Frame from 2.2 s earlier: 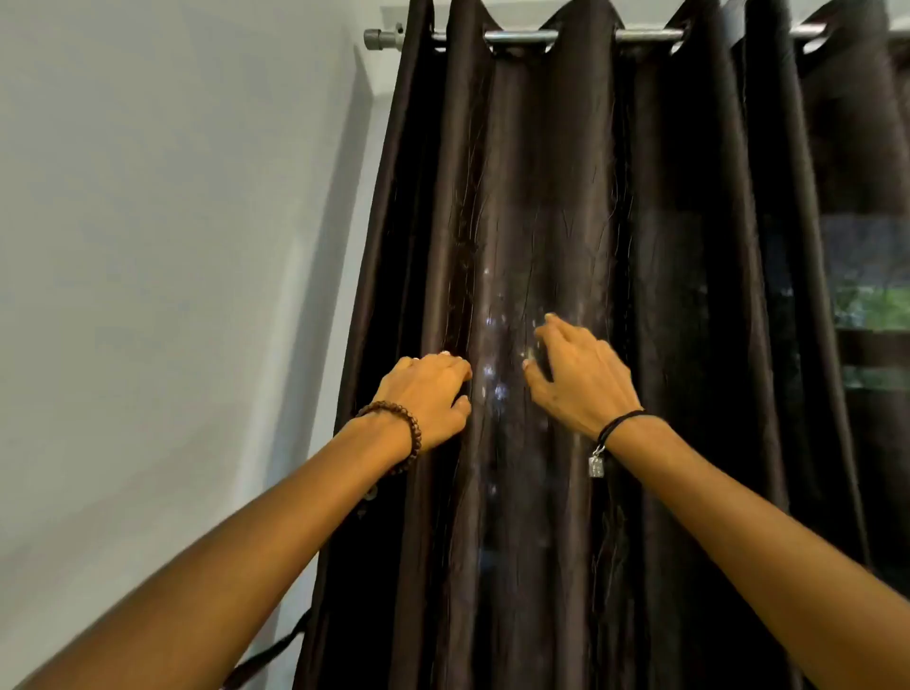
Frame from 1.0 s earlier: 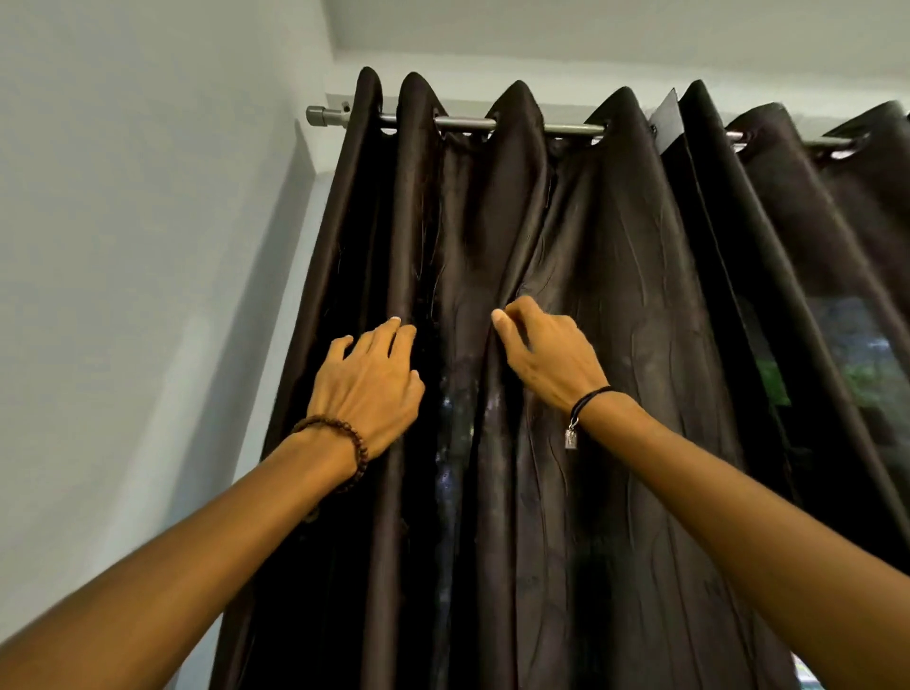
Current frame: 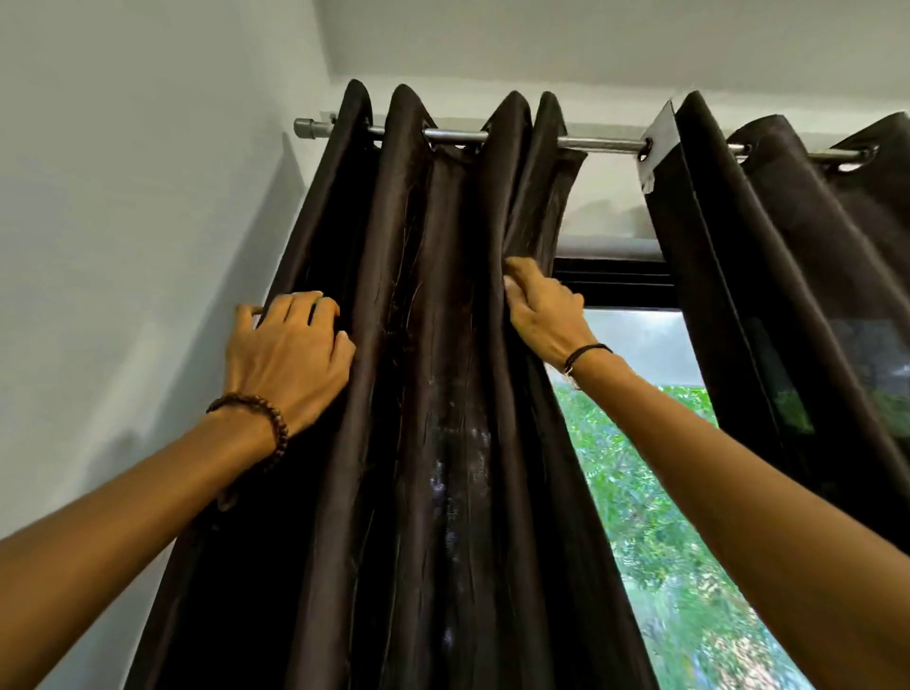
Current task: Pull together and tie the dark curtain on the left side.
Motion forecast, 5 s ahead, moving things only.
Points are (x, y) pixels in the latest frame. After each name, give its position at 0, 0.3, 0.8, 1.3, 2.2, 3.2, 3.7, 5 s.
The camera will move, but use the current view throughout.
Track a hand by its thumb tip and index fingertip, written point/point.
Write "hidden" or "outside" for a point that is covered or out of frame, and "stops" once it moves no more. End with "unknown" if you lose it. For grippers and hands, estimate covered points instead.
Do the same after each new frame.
dark brown curtain panel: (419, 398) (425, 413) (390, 410) (366, 405) (311, 405) (283, 488) outside outside
left hand: (337, 327)/(325, 321) (311, 352)/(298, 309) (293, 322)/(281, 306) (269, 322)/(281, 305) (242, 351)/(258, 305) (213, 492)/(218, 476) outside unknown
right hand: (508, 281)/(509, 264) (501, 282)/(548, 253) (447, 258)/(446, 261) (318, 263)/(388, 222) (294, 277)/(348, 229) (239, 410)/(258, 355) (222, 665)/(231, 586) unknown

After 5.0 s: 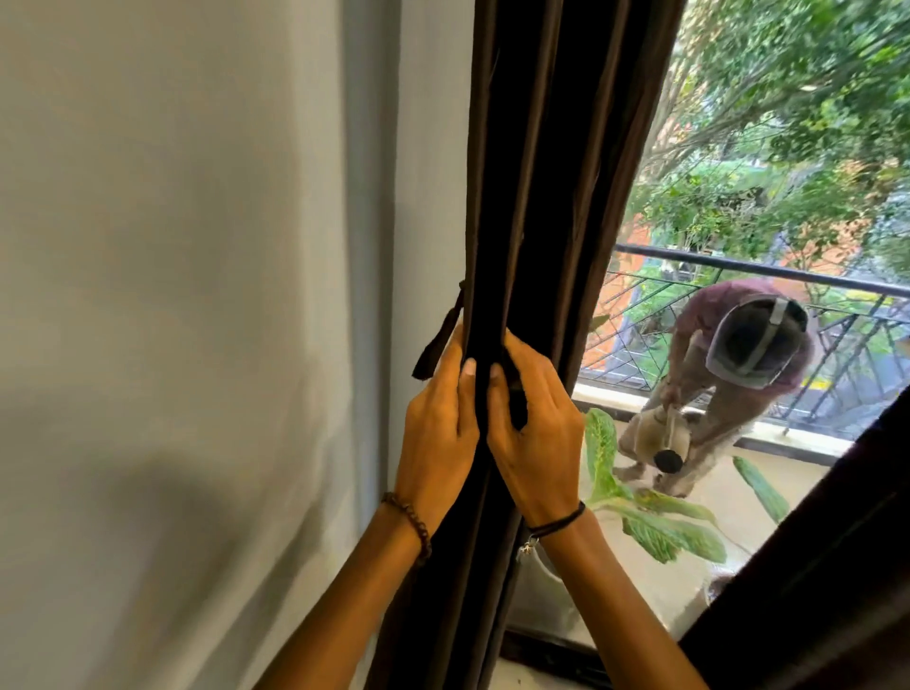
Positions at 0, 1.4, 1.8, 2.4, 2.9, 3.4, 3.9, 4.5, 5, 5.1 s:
dark brown curtain panel: (519, 320) (546, 318) (534, 309) (539, 319) (543, 316) (539, 317) (536, 306) (533, 300) (567, 290) (574, 298)
left hand: (474, 370)/(462, 321) (495, 320)/(500, 363) (477, 320)/(479, 302) (490, 333)/(496, 303) (494, 309)/(488, 355) (449, 302)/(428, 364) (503, 324)/(518, 320) (513, 345)/(510, 297) (572, 413)/(549, 340) (566, 413)/(545, 349)
right hand: (498, 370)/(509, 330) (477, 401)/(479, 340) (520, 342)/(554, 311) (503, 365)/(515, 312) (526, 366)/(531, 337) (622, 332)/(642, 287) (529, 361)/(547, 298) (529, 358)/(530, 299) (573, 289)/(560, 313) (591, 288)/(569, 296)

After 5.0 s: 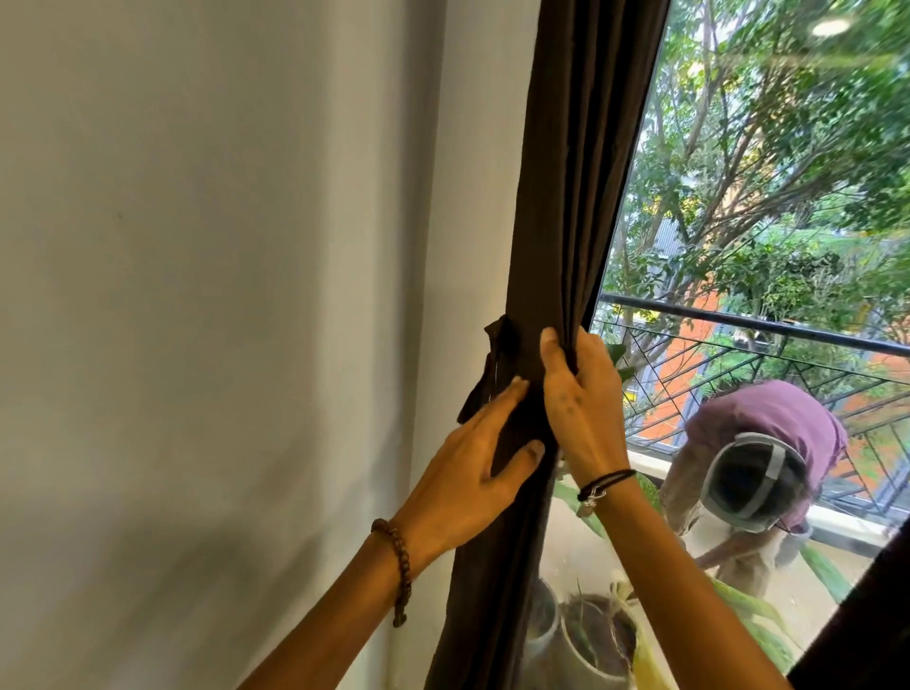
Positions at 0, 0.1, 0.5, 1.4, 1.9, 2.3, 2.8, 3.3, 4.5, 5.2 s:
dark brown curtain panel: (543, 327) (551, 335) (555, 326) (494, 324) (486, 330) (511, 332) (503, 331) (514, 322) (510, 330) (514, 338)
dark fabric tieback strap: (486, 370) (486, 370) (486, 370) (522, 385) (516, 356) (452, 335) (496, 371) (512, 369) (501, 359) (504, 331)
left hand: (542, 437)/(527, 370) (538, 437)/(524, 379) (565, 379)/(549, 356) (531, 360)/(515, 382) (518, 355)/(512, 387) (521, 359)/(509, 329) (474, 374)/(464, 324) (494, 386)/(493, 350) (480, 345)/(495, 336) (504, 351)/(492, 321)
right hand: (549, 327)/(538, 347) (567, 328)/(551, 335) (568, 341)/(548, 341) (562, 388)/(554, 395) (531, 357)/(514, 358) (555, 377)/(553, 370) (511, 381)/(509, 365) (552, 335)/(516, 340) (525, 377)/(518, 358) (517, 317)/(516, 308)

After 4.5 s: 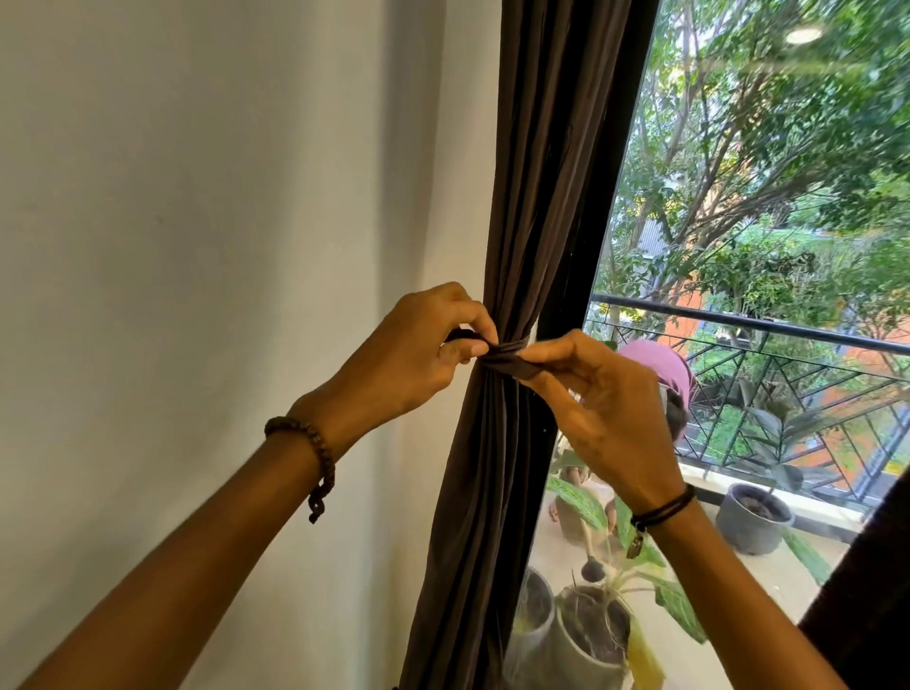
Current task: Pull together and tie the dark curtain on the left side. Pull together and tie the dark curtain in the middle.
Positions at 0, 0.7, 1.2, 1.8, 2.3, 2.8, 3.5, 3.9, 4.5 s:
dark brown curtain panel: (512, 327) (520, 332) (512, 326) (501, 330) (500, 344) hidden hidden hidden hidden
dark brown curtain panel: (870, 605) (870, 605) (870, 605) (870, 605) (870, 605) (870, 605) (870, 605) (870, 605) outside
dark fabric tieback strap: (503, 356) (507, 328) (511, 344) (498, 347) (498, 345) (527, 347) (543, 316) hidden hidden
left hand: (483, 342)/(496, 334) (505, 348)/(494, 320) (501, 352)/(491, 343) (519, 336)/(514, 351) (472, 320)/(475, 319) (501, 328)/(506, 364) (841, 292)/(840, 323) outside outside
right hand: (527, 373)/(520, 354) (519, 315)/(518, 307) (516, 371)/(521, 361) (496, 365)/(521, 344) (526, 358)/(526, 356) (564, 366)/(559, 367) (857, 314)/(852, 319) outside outside

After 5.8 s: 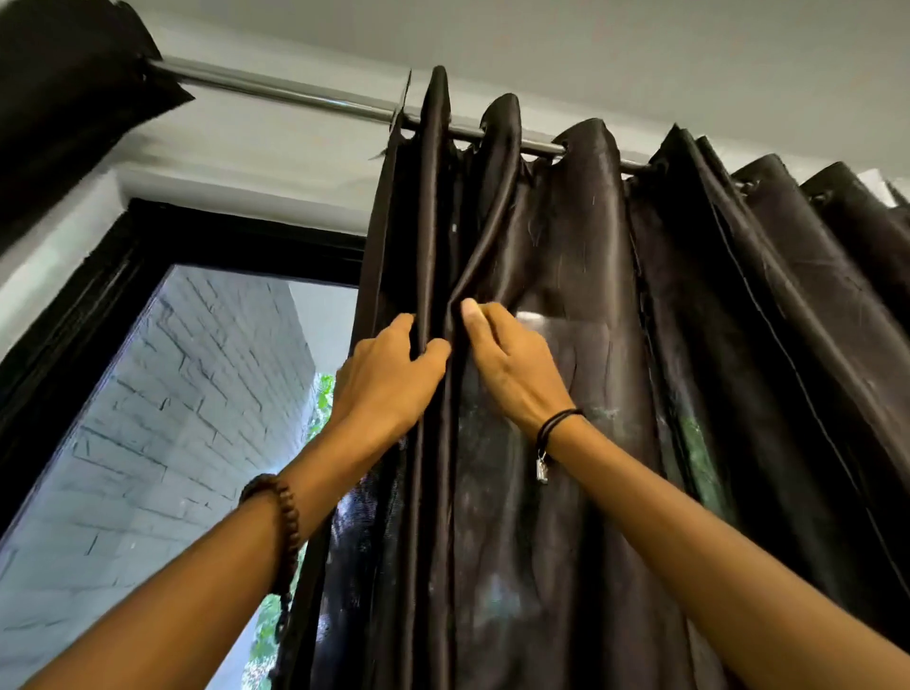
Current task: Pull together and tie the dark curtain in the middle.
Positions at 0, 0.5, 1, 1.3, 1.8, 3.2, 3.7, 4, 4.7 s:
dark brown curtain panel: (498, 398) (539, 392) (536, 372) (574, 370) (498, 374) (303, 385) (303, 512) (267, 674) outside
left hand: (444, 335)/(438, 340) (441, 345)/(426, 348) (519, 293)/(469, 278) (537, 309)/(494, 337) (498, 291)/(476, 301) (340, 314)/(311, 347) (294, 461)/(290, 406) (289, 606)/(275, 555) outside
right hand: (471, 301)/(463, 336) (622, 342)/(629, 299) (534, 255)/(527, 266) (604, 310)/(635, 287) (541, 270)/(559, 268) (354, 266)/(375, 229) (346, 412)/(374, 372) (332, 545)/(364, 477) outside

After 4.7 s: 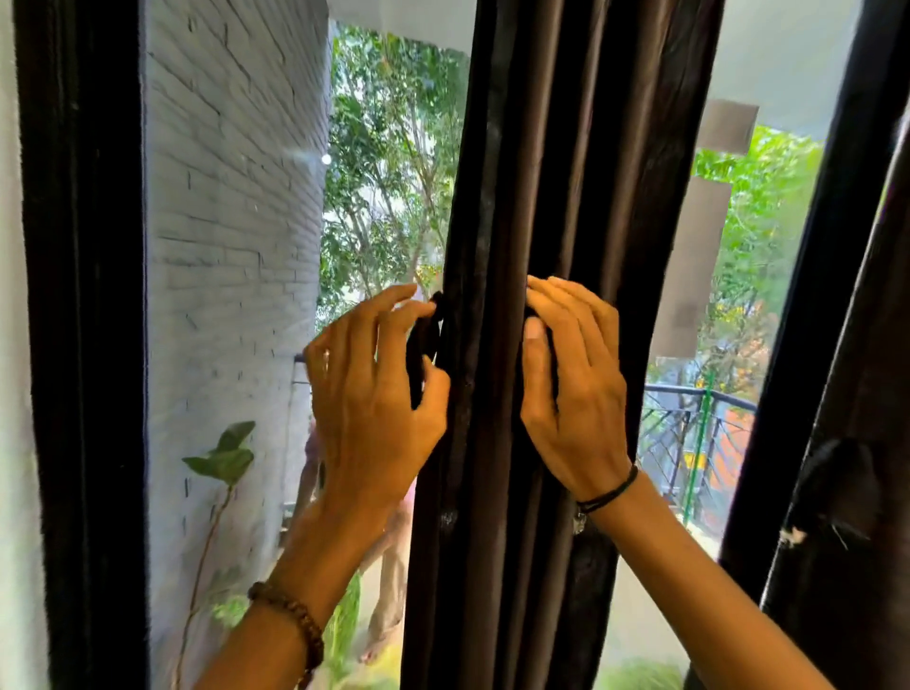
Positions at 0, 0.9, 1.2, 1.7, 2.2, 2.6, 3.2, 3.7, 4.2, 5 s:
dark brown curtain panel: (540, 341) (509, 370) (497, 387) (518, 435) (582, 413) (585, 369) (607, 358) (611, 369) (583, 374) (535, 357)
left hand: (422, 354)/(429, 306) (420, 355)/(416, 361) (432, 368)/(432, 372) (479, 377)/(480, 348) (552, 369)/(531, 374) (503, 374)/(494, 399) (531, 395)/(547, 415) (585, 399)/(587, 409) (535, 362)/(534, 388) (395, 339)/(390, 360)
right hand: (534, 323)/(533, 288) (489, 379)/(481, 343) (452, 383)/(454, 347) (489, 409)/(499, 345) (521, 465)/(530, 352) (580, 390)/(616, 348) (543, 422)/(554, 340) (513, 459)/(531, 335) (515, 466)/(534, 352) (640, 391)/(644, 400)

